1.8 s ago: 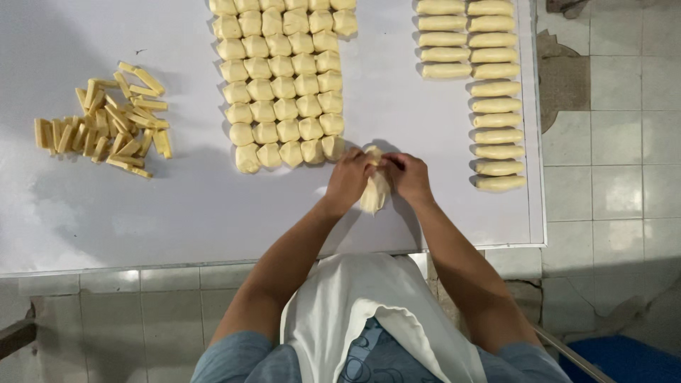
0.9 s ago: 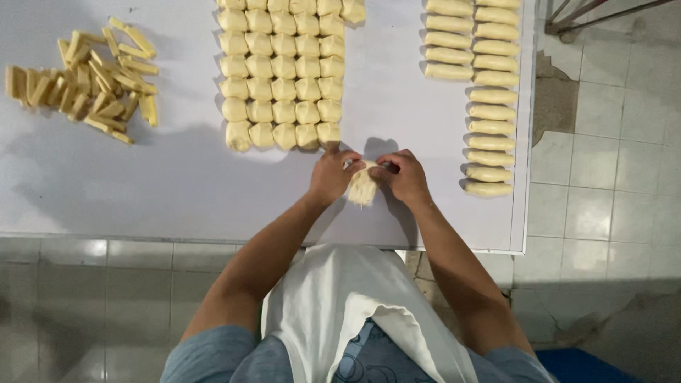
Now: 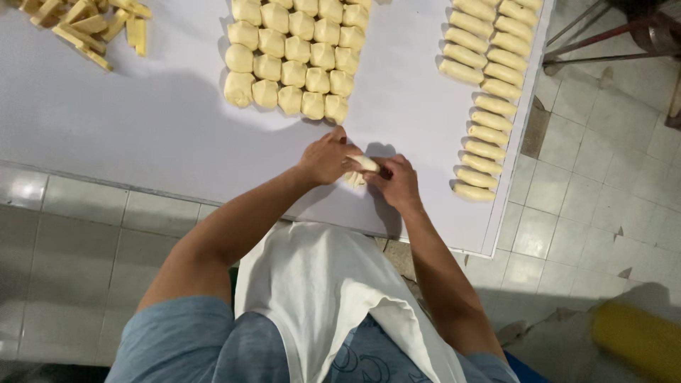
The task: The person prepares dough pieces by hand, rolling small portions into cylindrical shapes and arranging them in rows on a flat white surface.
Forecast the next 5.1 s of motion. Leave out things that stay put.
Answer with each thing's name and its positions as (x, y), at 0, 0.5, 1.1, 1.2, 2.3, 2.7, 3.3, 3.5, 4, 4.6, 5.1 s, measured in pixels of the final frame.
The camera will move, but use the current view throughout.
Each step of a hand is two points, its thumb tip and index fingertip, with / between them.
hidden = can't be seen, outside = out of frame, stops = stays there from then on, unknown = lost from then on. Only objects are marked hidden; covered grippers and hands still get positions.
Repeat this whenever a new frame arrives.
pale yellow dough piece: (362, 166) (357, 177) (365, 178) (369, 177) (392, 149) (403, 175) (502, 130) (514, 97) (513, 88) stops
left hand: (358, 170)/(361, 156) (355, 181)/(358, 164) (343, 187)/(345, 149) (339, 187)/(338, 150) (321, 180)/(329, 162) (366, 190)/(369, 170) (420, 144)/(419, 132) (431, 115)/(431, 104) (423, 119)/(423, 98) (351, 170)/(350, 159) (194, 15)/(197, 11)
right hand: (364, 175)/(370, 161) (362, 192)/(369, 174) (369, 201)/(383, 178) (360, 203)/(380, 175) (344, 148)/(378, 118) (381, 207)/(418, 184) (450, 149)/(452, 139) (459, 121)/(464, 112) (459, 120)/(470, 101) (479, 121)/(481, 115) (413, 143)/(419, 133)

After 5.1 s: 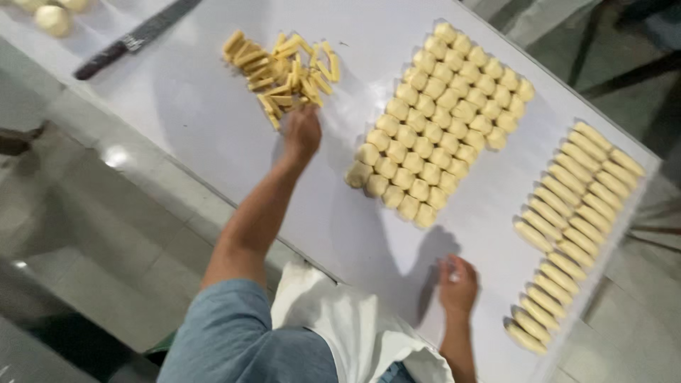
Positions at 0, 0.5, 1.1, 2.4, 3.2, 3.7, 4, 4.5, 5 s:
pale yellow dough piece: (496, 138) (496, 138) (445, 245) (444, 274) (451, 286) (451, 286) (435, 293) (423, 301) (420, 298)
yellow cheese stick: hidden hidden hidden hidden hidden (371, 227) (422, 284) (422, 283) hidden
left hand: (313, 113)/(315, 110) (354, 264)/(357, 259) (386, 270)/(389, 265) (403, 299)/(409, 291) (322, 147)/(310, 144) (362, 236)/(356, 233) (418, 282)/(418, 275) (419, 279)/(421, 274) (414, 287)/(415, 275)
right hand: (443, 262)/(451, 256) (462, 190)/(468, 175) (434, 245)/(438, 249) (421, 294)/(425, 285) (402, 319)/(413, 307) (420, 310)/(430, 296) (432, 295)/(432, 288) (430, 291)/(434, 285) (420, 296)/(433, 291)

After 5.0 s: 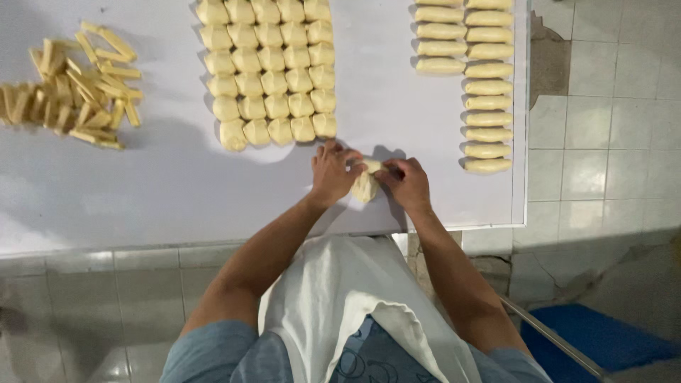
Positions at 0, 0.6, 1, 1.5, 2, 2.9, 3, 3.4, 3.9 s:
pale yellow dough piece: (366, 180) (367, 177) (365, 173) (368, 186) (368, 179) (368, 166) (366, 176) (376, 176) (431, 115)
left hand: (364, 170)/(360, 157) (365, 178)/(365, 162) (369, 180)/(366, 159) (366, 195)/(369, 175) (320, 207)/(306, 176) (309, 194)/(306, 176) (324, 194)/(326, 173) (354, 186)/(354, 156) (402, 129)/(402, 116)
right hand: (376, 173)/(386, 161) (379, 180)/(385, 165) (378, 183)/(387, 169) (383, 193)/(387, 177) (356, 146)/(387, 114) (335, 170)/(366, 133) (344, 205)/(369, 166) (396, 195)/(418, 170) (431, 131)/(432, 116)

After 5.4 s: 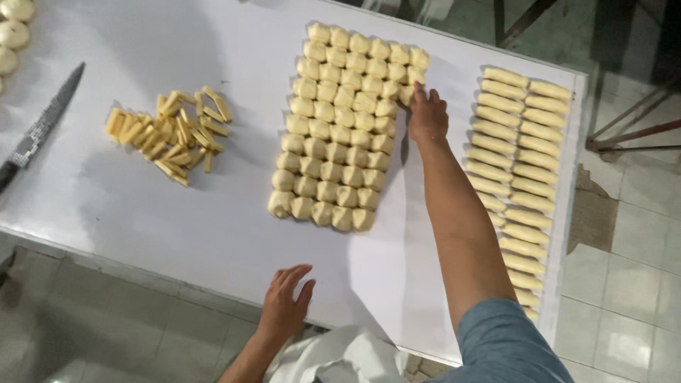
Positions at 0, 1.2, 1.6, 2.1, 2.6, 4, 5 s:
pale yellow dough piece: (410, 95) (400, 255) (398, 256) (407, 244) (415, 248) (389, 268) (387, 267)
left hand: (311, 283)/(309, 268) (395, 293)/(400, 264) (386, 281)/(389, 271) (380, 290)/(385, 267) (234, 167)/(218, 174) (391, 253)/(388, 247) (390, 261)/(391, 248)
right hand: (416, 108)/(416, 86) (391, 207)/(414, 185) (396, 229)/(405, 217) (387, 290)/(391, 270) (387, 294)/(396, 276) (405, 253)/(413, 253) (396, 268)/(407, 257)

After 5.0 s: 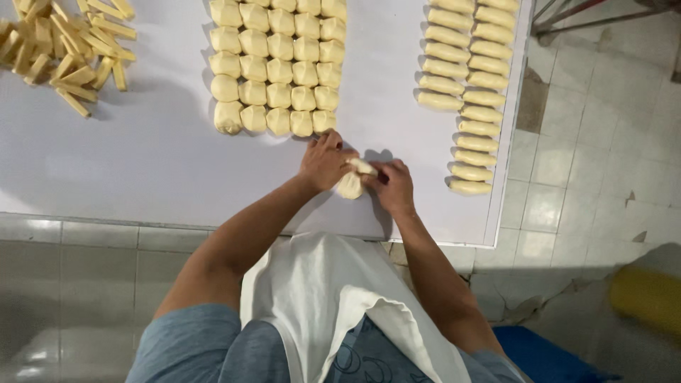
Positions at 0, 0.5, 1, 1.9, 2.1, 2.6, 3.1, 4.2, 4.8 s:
pale yellow dough piece: (354, 178) (359, 174) (356, 188) (380, 131) (377, 175) (368, 170) (380, 182) (443, 108) (460, 87)
left hand: (357, 171)/(356, 158) (354, 178)/(358, 160) (350, 197)/(354, 184) (305, 198)/(294, 164) (299, 196)/(286, 163) (304, 192)/(303, 170) (354, 188)/(358, 161) (413, 116)/(407, 107) (350, 159)/(347, 146)
right hand: (363, 177)/(373, 165) (362, 186)/(375, 174) (359, 198)/(369, 182) (383, 106)/(416, 91) (352, 188)/(372, 163) (335, 170)/(361, 144) (387, 200)/(412, 181) (440, 119)/(444, 113) (472, 54)/(474, 45)

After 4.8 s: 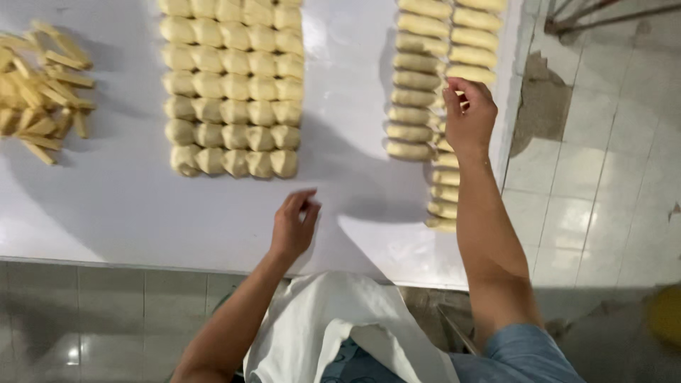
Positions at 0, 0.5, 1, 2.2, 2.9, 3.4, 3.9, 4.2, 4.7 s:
pale yellow dough piece: hidden outside (326, 150) (337, 214) (349, 195) (339, 217) stops
yellow cheese stick: (38, 152) (38, 152) (38, 152) (38, 152) (38, 152) (38, 152) (120, 173) (336, 217) (344, 197)
left hand: (316, 206)/(313, 192) (231, 225)/(230, 213) (256, 225)/(259, 217) (339, 232)/(337, 223) (335, 236)/(340, 211) (147, 139)/(149, 143) (145, 179)/(140, 181) (337, 209)/(339, 199) (344, 184)/(345, 170)
right hand: (446, 89)/(449, 80) outside (356, 159)/(366, 157) (329, 162)/(328, 143) (340, 234)/(345, 213) (365, 228)/(367, 217) (382, 226)/(390, 216) (358, 202)/(360, 191) (357, 190)/(360, 183)

